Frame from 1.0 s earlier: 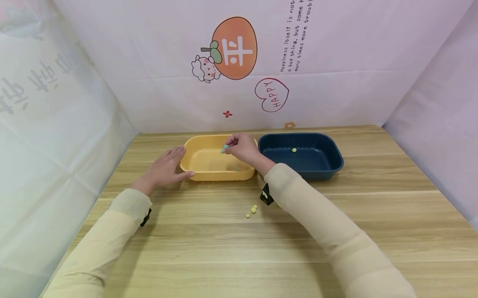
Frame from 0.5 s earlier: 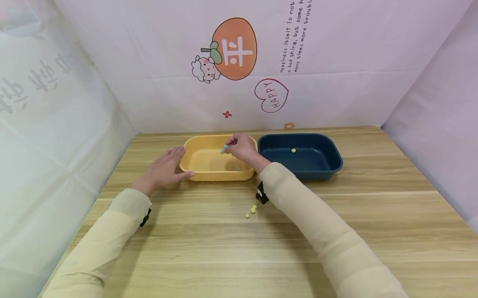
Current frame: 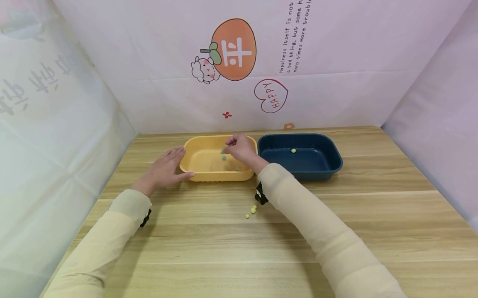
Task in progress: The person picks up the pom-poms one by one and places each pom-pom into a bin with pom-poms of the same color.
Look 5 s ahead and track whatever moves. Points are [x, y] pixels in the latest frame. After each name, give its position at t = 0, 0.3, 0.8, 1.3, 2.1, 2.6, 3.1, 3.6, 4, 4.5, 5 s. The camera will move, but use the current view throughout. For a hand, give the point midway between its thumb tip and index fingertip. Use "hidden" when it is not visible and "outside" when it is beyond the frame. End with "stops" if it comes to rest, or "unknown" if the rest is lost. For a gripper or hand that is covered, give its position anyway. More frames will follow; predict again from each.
right hand: [229, 148] [230, 147] [230, 146] [238, 151] [261, 158] [284, 162] [309, 161] [331, 158] [338, 160] stops

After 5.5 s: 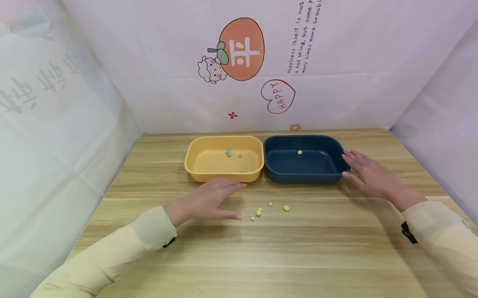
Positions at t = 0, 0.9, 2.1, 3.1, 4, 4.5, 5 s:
small yellow pom-pom: [252, 218] [252, 218] [253, 217] [260, 200] [273, 169] [282, 154] [287, 150]
left hand: [248, 201] [258, 218] [257, 220] [265, 202] [279, 171] [287, 157] [293, 152]

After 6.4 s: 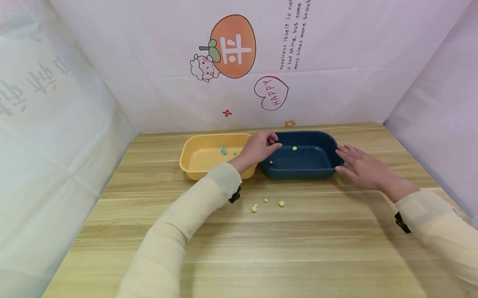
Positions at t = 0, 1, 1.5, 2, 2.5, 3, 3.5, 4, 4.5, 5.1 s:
left hand: [284, 144] [269, 168] [262, 188] [261, 202] [260, 208] [260, 212] [260, 212] [260, 212] [261, 211] [261, 208]

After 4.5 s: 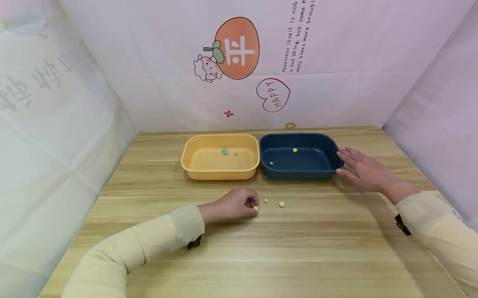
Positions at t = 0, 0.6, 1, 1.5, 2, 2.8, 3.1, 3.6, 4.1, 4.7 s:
larger yellow pom-pom: [255, 208] [256, 205] [257, 205] [256, 204] [257, 203] [262, 190] [264, 186] [269, 173] [273, 161] [279, 149]
left hand: [262, 211] [262, 208] [263, 207] [263, 207] [264, 205] [269, 193] [271, 188] [276, 175] [280, 162] [285, 149]

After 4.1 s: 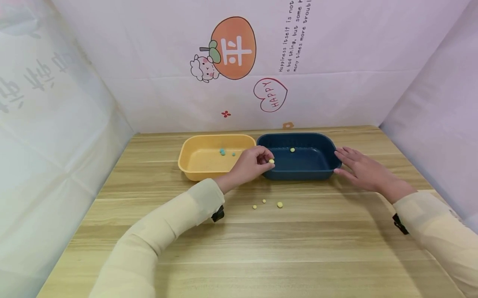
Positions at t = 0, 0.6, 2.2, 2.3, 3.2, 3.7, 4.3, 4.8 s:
larger yellow pom-pom: [271, 161] [277, 149] [280, 156] [280, 156] hidden hidden hidden hidden
left hand: [278, 162] [283, 150] [285, 144] [284, 144] [285, 144] [287, 153] [276, 175] [269, 189]

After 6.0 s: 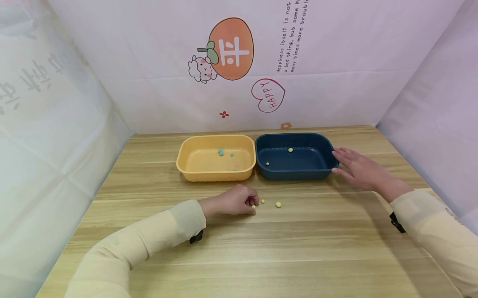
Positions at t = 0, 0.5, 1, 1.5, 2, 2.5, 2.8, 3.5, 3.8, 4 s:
small yellow pom-pom: [253, 207] [254, 206] [255, 204] [259, 195] [264, 183] [270, 168] [275, 159] [278, 147] stops
left hand: [261, 210] [260, 208] [262, 206] [265, 196] [271, 185] [277, 170] [282, 160] [285, 148] stops

